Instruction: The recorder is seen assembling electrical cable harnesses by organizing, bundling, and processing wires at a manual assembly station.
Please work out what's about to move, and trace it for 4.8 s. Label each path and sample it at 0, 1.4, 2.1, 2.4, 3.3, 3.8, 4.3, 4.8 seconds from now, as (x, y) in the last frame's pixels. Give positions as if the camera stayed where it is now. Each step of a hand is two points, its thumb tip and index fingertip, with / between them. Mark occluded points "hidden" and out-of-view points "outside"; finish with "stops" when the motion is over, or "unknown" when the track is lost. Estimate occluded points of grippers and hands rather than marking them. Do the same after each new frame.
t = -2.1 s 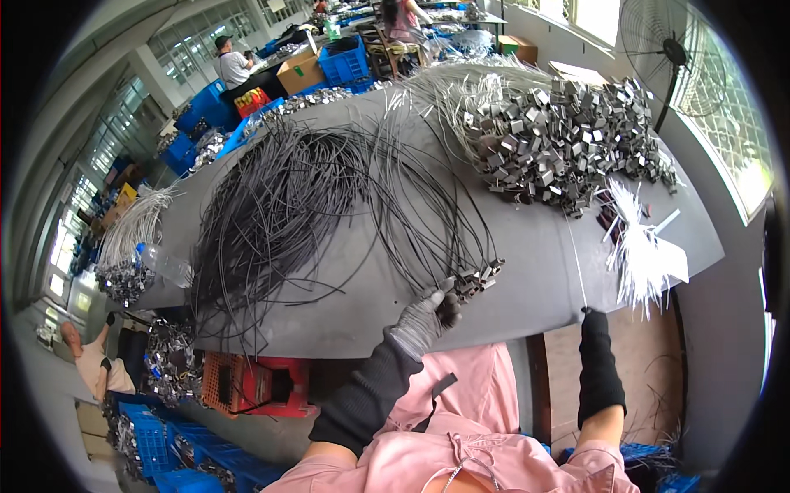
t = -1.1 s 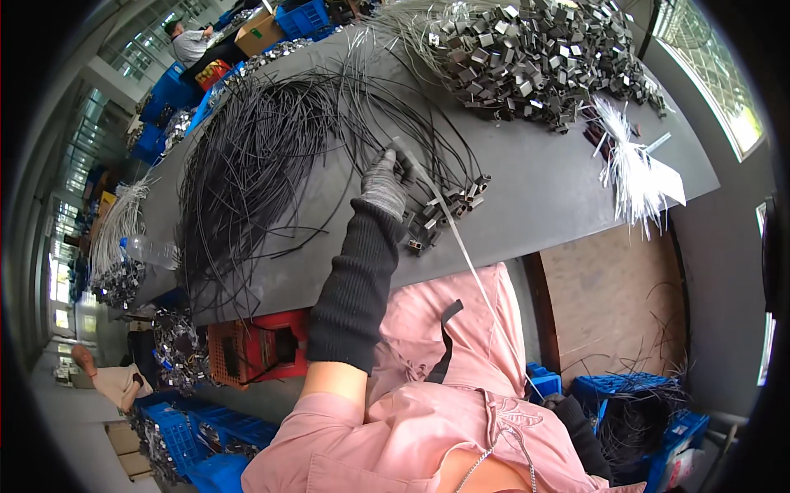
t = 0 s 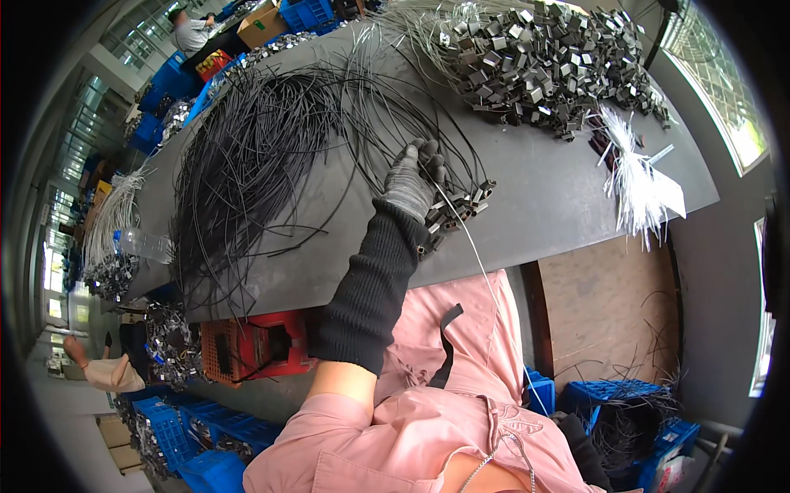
single white wire with metal terminal: (484, 275) (576, 300) (480, 213) (481, 165) (444, 159) hidden hidden hidden
thin black insulating sleeve: (420, 154) (545, 186) (391, 85) (433, 96) (415, 123) hidden hidden hidden
left hand: (411, 147)/(419, 145) (575, 247)/(581, 255) (402, 85)/(416, 94) (462, 122)/(475, 134) (447, 143)/(458, 156) (394, 131)/(405, 124) (403, 181)/(424, 170) (402, 239)/(424, 231)
right hand: (551, 423)/(549, 424) (584, 351)/(581, 340) (552, 306)/(547, 307) (509, 204)/(506, 206) (492, 162)/(482, 155) (506, 159)/(511, 155) (498, 170)/(503, 168) (469, 154)/(472, 158)

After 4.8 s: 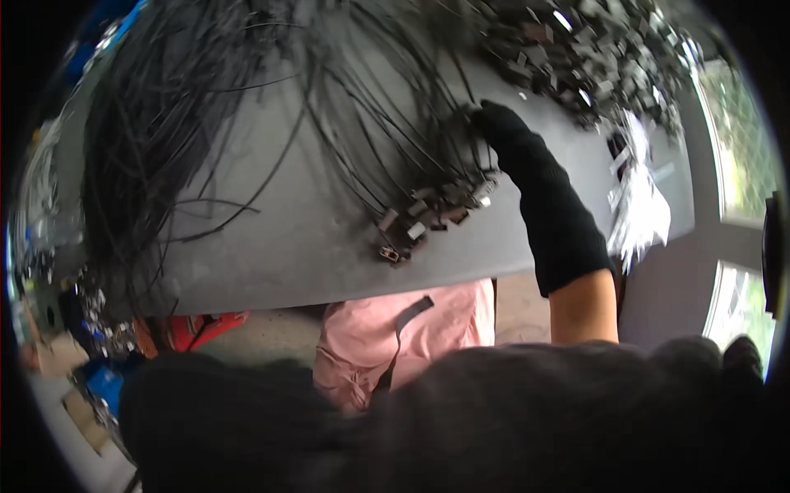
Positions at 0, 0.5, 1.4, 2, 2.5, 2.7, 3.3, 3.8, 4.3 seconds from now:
bundle of black-sleeved wires with metal terminals: (389, 117) (389, 117) (377, 84) (497, 161) (691, 288) (705, 295) (749, 358) hidden hidden
left hand: (394, 270)/(426, 256) (350, 167)/(352, 168) (434, 172)/(434, 164) (510, 212)/(508, 197) (754, 256)/(745, 208) (769, 251)/(756, 208) unknown
right hand: (474, 109)/(474, 112) (460, 95)/(461, 106) (389, 158)/(406, 160) (543, 292)/(548, 284) (611, 384)/(622, 376) (630, 408)/(641, 394) (652, 437)/(663, 424) (664, 388)/(676, 371) (486, 186)/(500, 145)

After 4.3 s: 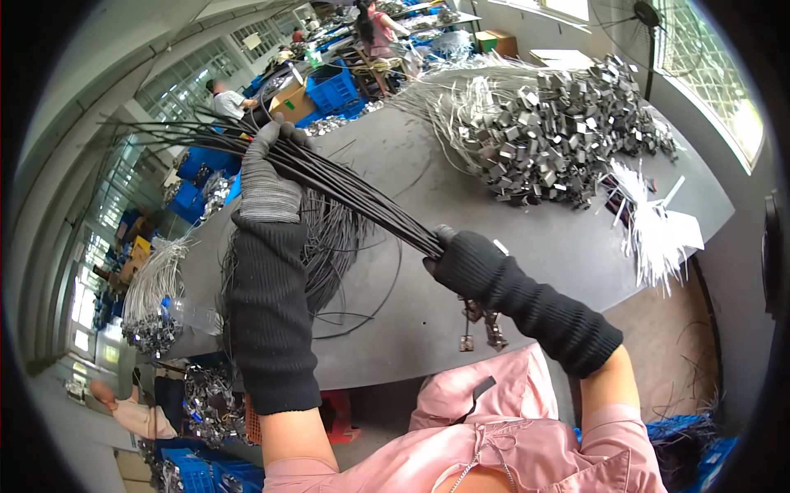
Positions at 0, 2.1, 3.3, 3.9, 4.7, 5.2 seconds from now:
bundle of black-sleeved wires with metal terminals: (333, 182) (296, 243) (335, 211) (381, 199) (386, 183) (366, 183)
left hand: (271, 124)/(282, 122) (254, 199)/(256, 183) (325, 174)/(327, 191) (384, 172)/(390, 170) (324, 161)/(355, 144) (371, 145)/(390, 132)
right hand: (433, 259)/(440, 246) (592, 146)/(592, 140) (507, 125)/(502, 100) (432, 286)/(442, 202) (433, 247)/(447, 183) (433, 270)/(440, 211)

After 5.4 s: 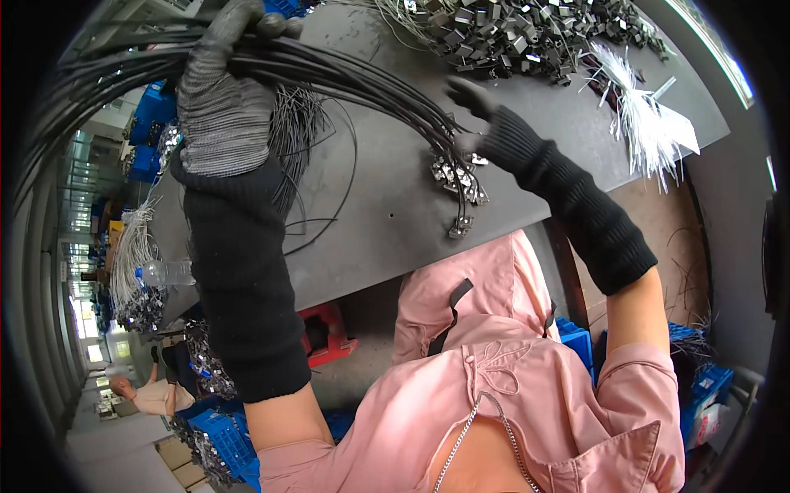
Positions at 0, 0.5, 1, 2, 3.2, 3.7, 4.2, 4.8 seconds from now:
bundle of black-sleeved wires with metal terminals: (290, 64) (289, 58) (289, 60) (302, 71) (288, 80) (292, 76) (294, 62) (298, 49)
left hand: (224, 18)/(249, 10) (225, 5)/outside (223, 15)/outside (229, 19)/outside (239, 15)/outside (249, 10)/outside outside outside
right hand: (456, 145)/(455, 93) (489, 185)/(476, 181) (495, 180)/(491, 179) (484, 171)/(473, 166) (462, 161)/(461, 159) (477, 153)/(475, 153) (482, 128)/(473, 113) (484, 130)/(473, 114)

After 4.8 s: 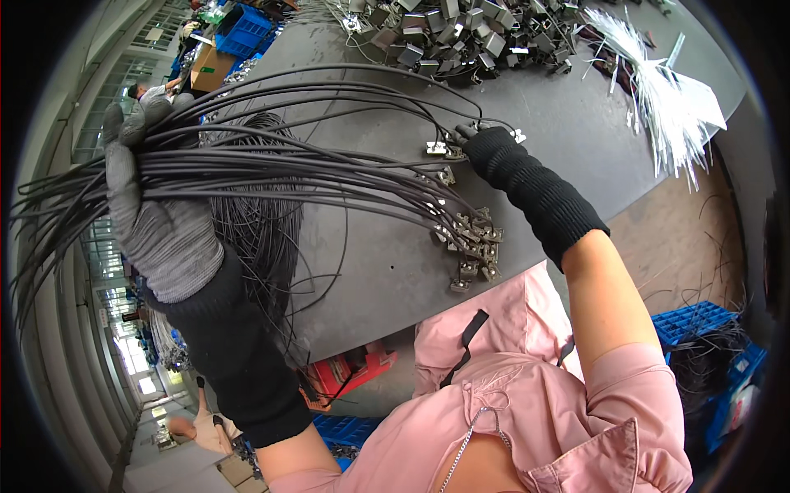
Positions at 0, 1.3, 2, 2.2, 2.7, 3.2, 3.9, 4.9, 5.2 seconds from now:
bundle of black-sleeved wires with metal terminals: (216, 163) (255, 181) (268, 113) (257, 110) (257, 99) (304, 190) (276, 225) (269, 183) (309, 135)
left hand: (116, 153)/(130, 114) (94, 145)/(110, 135) (103, 119)/(128, 128) (110, 118)/(136, 131) (115, 107)/(142, 125) (109, 130)/(139, 141) (117, 135)/(140, 123) (101, 169)/(143, 102) (355, 198)/(330, 146)
right hand: (474, 149)/(459, 132) (361, 241)/(348, 174) (435, 257)/(438, 246) (424, 246)/(423, 249) (421, 220)/(419, 216) (413, 216)/(416, 107) (297, 272)/(254, 191) (295, 209)/(332, 166) (291, 210)/(327, 162)

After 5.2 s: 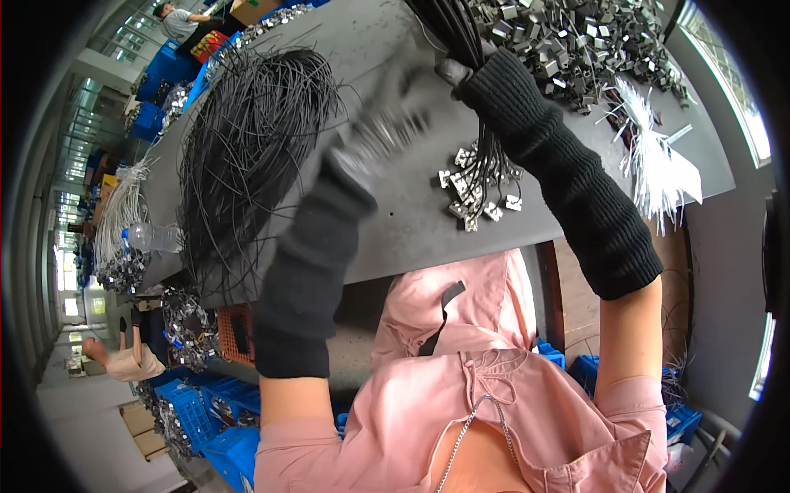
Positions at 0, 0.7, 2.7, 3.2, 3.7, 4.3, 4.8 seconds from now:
bundle of black-sleeved wires with metal terminals: (459, 37) (455, 142) (287, 68) (403, 213) (488, 230) (491, 232) (460, 212)
left hand: (451, 98)/(436, 62) (435, 189)/(429, 181) (292, 228)/(305, 224) (392, 267)/(400, 250) (476, 305)/(484, 284) (482, 312)/(501, 287) (463, 302)/(465, 293)
right hand: (425, 69)/(441, 66) (391, 168)/(367, 71) (732, 315)/(728, 306) (487, 383)/(494, 386) (528, 368)/(533, 364) (569, 308)/(568, 302) (558, 253)/(555, 244)

